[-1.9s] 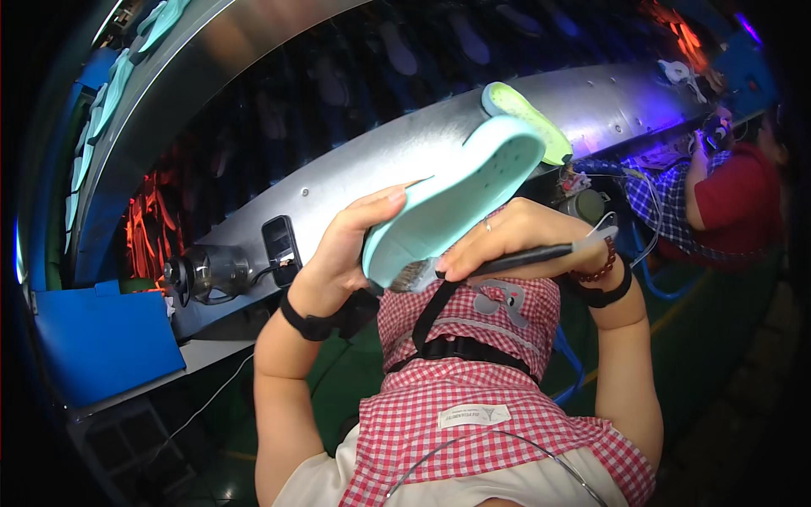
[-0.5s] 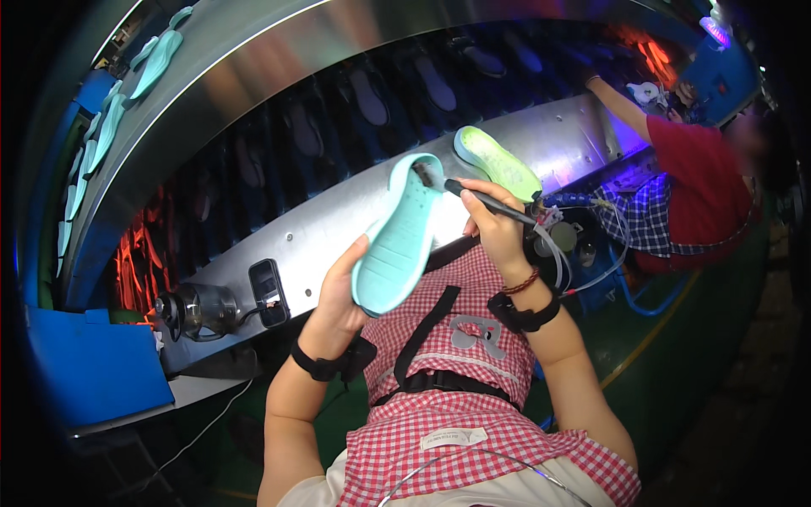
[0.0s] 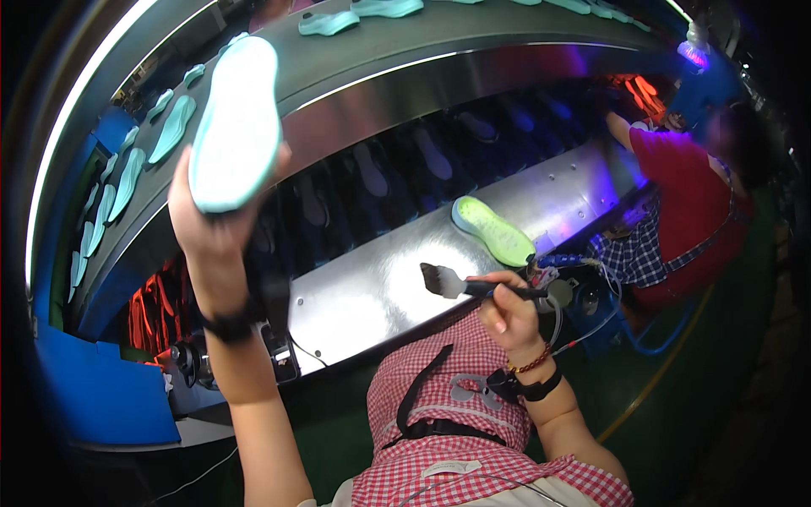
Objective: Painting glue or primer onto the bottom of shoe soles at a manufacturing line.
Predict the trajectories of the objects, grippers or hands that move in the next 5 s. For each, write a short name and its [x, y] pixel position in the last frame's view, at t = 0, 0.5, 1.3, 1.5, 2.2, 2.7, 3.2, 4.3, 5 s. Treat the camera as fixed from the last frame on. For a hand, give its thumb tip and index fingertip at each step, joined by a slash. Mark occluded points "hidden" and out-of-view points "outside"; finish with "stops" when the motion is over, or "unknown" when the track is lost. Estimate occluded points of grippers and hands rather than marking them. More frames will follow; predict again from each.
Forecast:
black-handled glue brush: [479, 288] [481, 258] [489, 251] [499, 248] [440, 296] [421, 336] [426, 353] [435, 321] [450, 356]
turquoise shoe sole: [238, 124] [215, 94] stops
turquoise shoe sole: [328, 23] [328, 23] [331, 39] [335, 71] [409, 321] [379, 313] [391, 322] [360, 278] [419, 330]
left hand: [198, 146]/[240, 116] outside/[288, 8] [331, 42]/[315, 46] [307, 72]/[306, 75] [348, 305]/[413, 290] [334, 303]/[380, 285] [339, 303]/[386, 282] [311, 308]/[360, 274] [391, 319]/[419, 312]
right hand: [502, 289]/[488, 275] [494, 257]/[483, 249] [494, 254]/[486, 242] [498, 254]/[497, 239] [437, 300]/[430, 290] [413, 345]/[403, 331] [420, 369]/[406, 355] [440, 325]/[429, 312] [448, 374]/[432, 365]

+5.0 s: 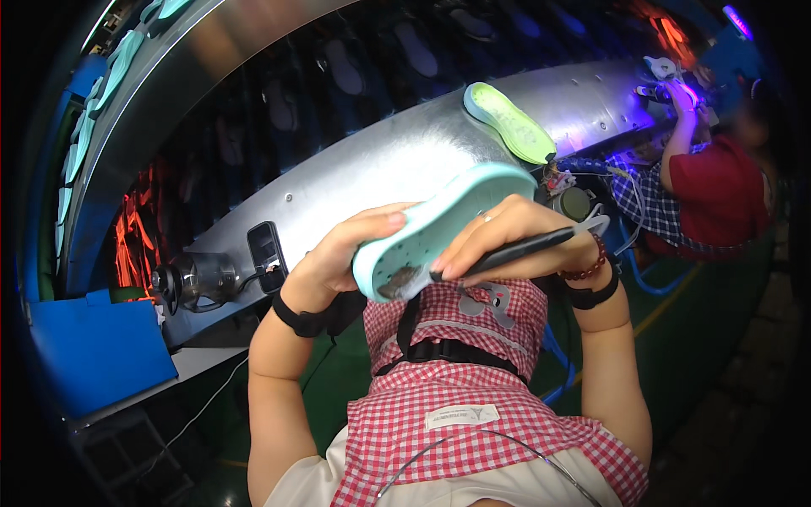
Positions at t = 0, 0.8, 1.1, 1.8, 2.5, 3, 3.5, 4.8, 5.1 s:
black-handled glue brush: [479, 264] [497, 282] [457, 212] [479, 240] [447, 251] [446, 244] [450, 264] [487, 231] [477, 172]
turquoise shoe sole: [437, 228] [374, 233] [395, 228] [354, 215] [366, 158] [369, 144] [370, 134] [401, 209] [401, 195]
left hand: [403, 213]/[435, 207] [271, 196]/[327, 191] [325, 190]/[404, 177] [266, 209]/[338, 159] [303, 201]/[366, 155] [303, 191]/[365, 143] [298, 171]/[357, 135] [369, 203]/[391, 190] [369, 194]/[399, 176]
right hand: [475, 289]/[456, 275] [506, 301]/[493, 283] [444, 223]/[438, 205] [455, 258]/[444, 238] [443, 256]/[431, 239] [436, 257]/[421, 239] [443, 285]/[427, 267] [483, 249]/[464, 231] [470, 171]/[461, 166]

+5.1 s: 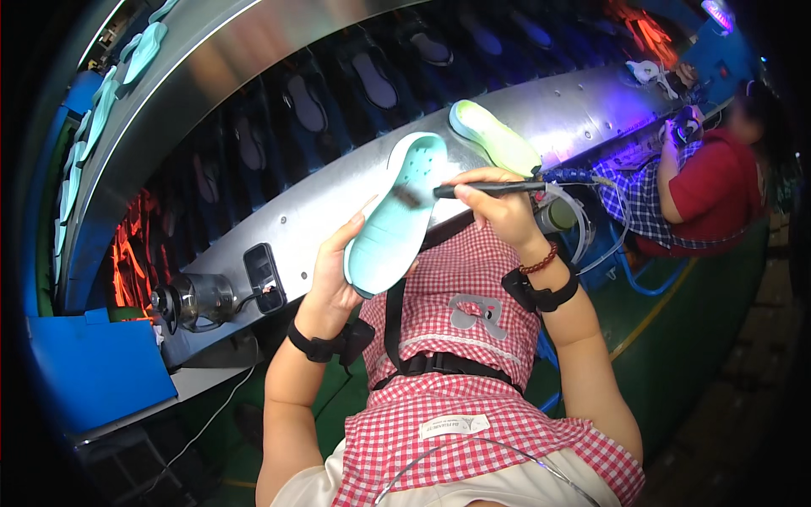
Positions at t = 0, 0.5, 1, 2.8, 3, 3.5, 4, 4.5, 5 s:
black-handled glue brush: [466, 190] [510, 198] [501, 184] [459, 186] [432, 186] [425, 252] [428, 233] [430, 248] [439, 220]
turquoise shoe sole: [395, 215] [283, 81] outside stops
turquoise shoe sole: hidden outside outside [386, 217] [397, 232] [366, 220] [386, 224] [329, 204] [316, 199]
left hand: [363, 215]/[392, 197] [204, 113]/[273, 71] outside [338, 200]/[404, 196] [340, 212]/[407, 196] [315, 210]/[362, 191] [324, 204]/[379, 180] [267, 216]/[324, 164] [248, 217]/[308, 155]
right hand: [460, 190]/[451, 185] [537, 204]/[516, 190] [515, 182]/[500, 177] [470, 184]/[458, 171] [431, 184]/[424, 176] [418, 265]/[407, 251] [418, 241]/[407, 227] [423, 264]/[409, 247] [436, 243]/[425, 224]

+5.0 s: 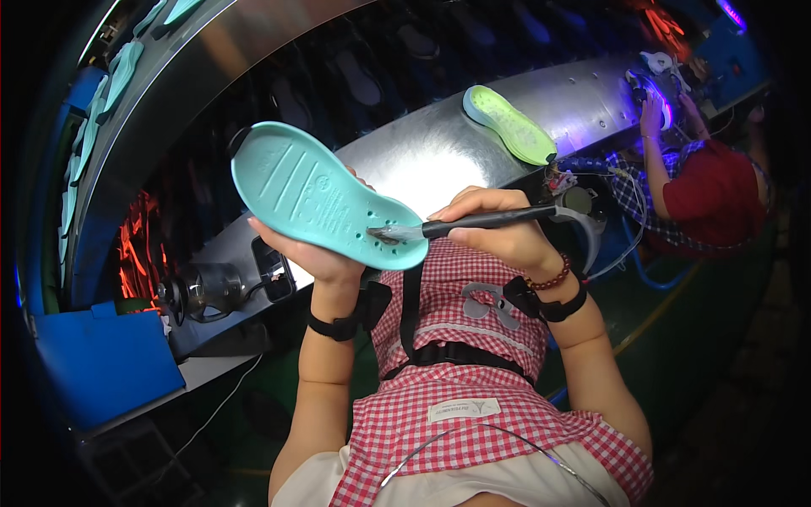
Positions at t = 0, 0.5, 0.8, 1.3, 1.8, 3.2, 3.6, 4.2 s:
black-handled glue brush: [456, 226] [445, 222] [456, 238] [491, 270] [487, 256] [466, 281] [458, 242] [443, 257]
turquoise shoe sole: [323, 200] [370, 154] [415, 167] [434, 233] [397, 225] [325, 214] [324, 205] [351, 160]
left hand: [251, 224]/[313, 155] [322, 210]/[378, 170] [353, 197]/[397, 180] [388, 226]/[416, 234] [319, 231]/[365, 225] [236, 228]/[303, 160] [233, 209]/[308, 144] [296, 206]/[349, 157]
right hand: [453, 249]/[441, 230] [456, 218]/[444, 205] [450, 260]/[435, 240] [492, 289]/[475, 282] [489, 269]/[478, 260] [463, 303]/[446, 286] [461, 256]/[449, 237] [436, 269]/[423, 252]

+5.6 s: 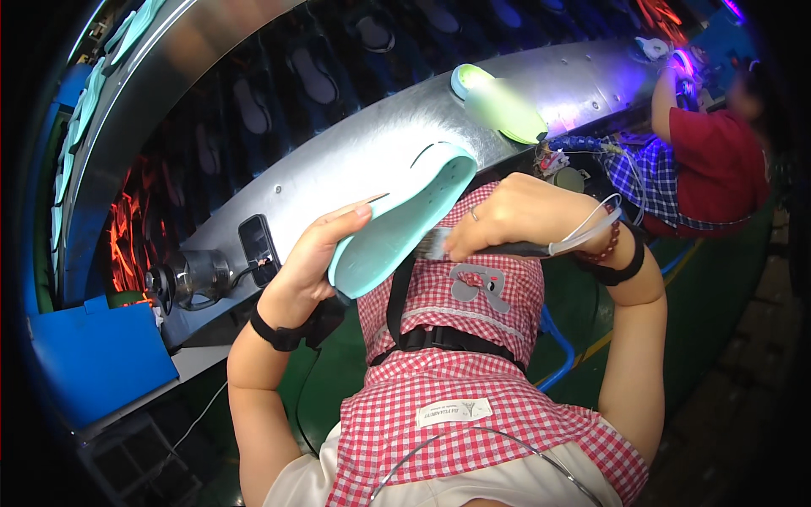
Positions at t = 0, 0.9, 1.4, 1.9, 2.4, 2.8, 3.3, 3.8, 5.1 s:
black-handled glue brush: [488, 248] [460, 153] [526, 164] [525, 150] [515, 151] [517, 155] [538, 150] [532, 142] [455, 190]
turquoise shoe sole: [402, 221] [386, 183] [271, 37] outside stops
turquoise shoe sole: hidden hidden outside outside outside outside outside [391, 177] [398, 190]
left hand: [369, 207]/[391, 201] [351, 185]/[387, 178] [192, 61]/[267, 17] unknown
right hand: [483, 257]/[464, 251] [449, 159]/[438, 156] [544, 170]/[533, 156] [540, 153]/[531, 144] [527, 153]/[514, 141] [529, 157]/[516, 145] [541, 158]/[537, 143] [540, 153]/[532, 128] [440, 210]/[426, 192]

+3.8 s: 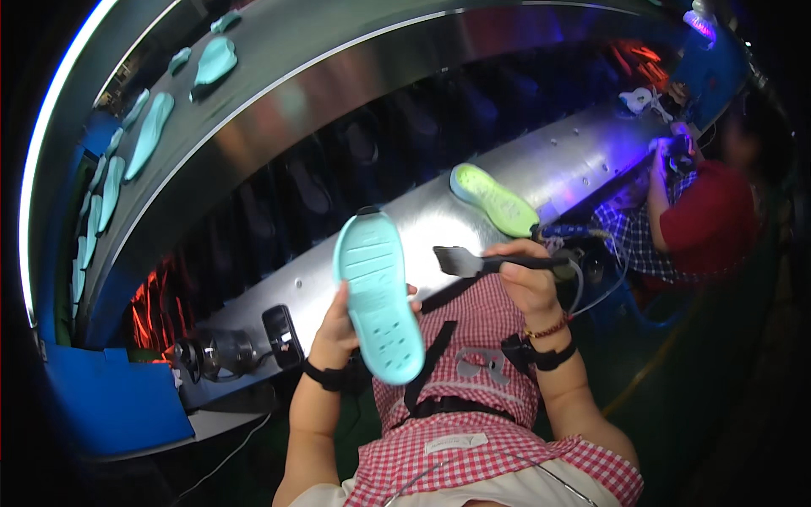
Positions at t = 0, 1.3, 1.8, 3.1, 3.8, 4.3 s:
black-handled glue brush: [497, 262] [430, 316] [435, 356] [449, 350] [467, 346] [425, 325]
turquoise shoe sole: [378, 297] [384, 307] [326, 300] [418, 317] [373, 312] [379, 310]
left hand: [333, 278]/[398, 269] [328, 291]/[377, 270] [263, 314]/[313, 262] [383, 310]/[409, 306] [284, 296]/[337, 294] [323, 293]/[380, 269]
right hand: [504, 271]/[496, 249] [418, 333]/[407, 317] [430, 370]/[418, 363] [453, 361]/[436, 356] [467, 365]/[452, 353] [416, 332]/[408, 319]

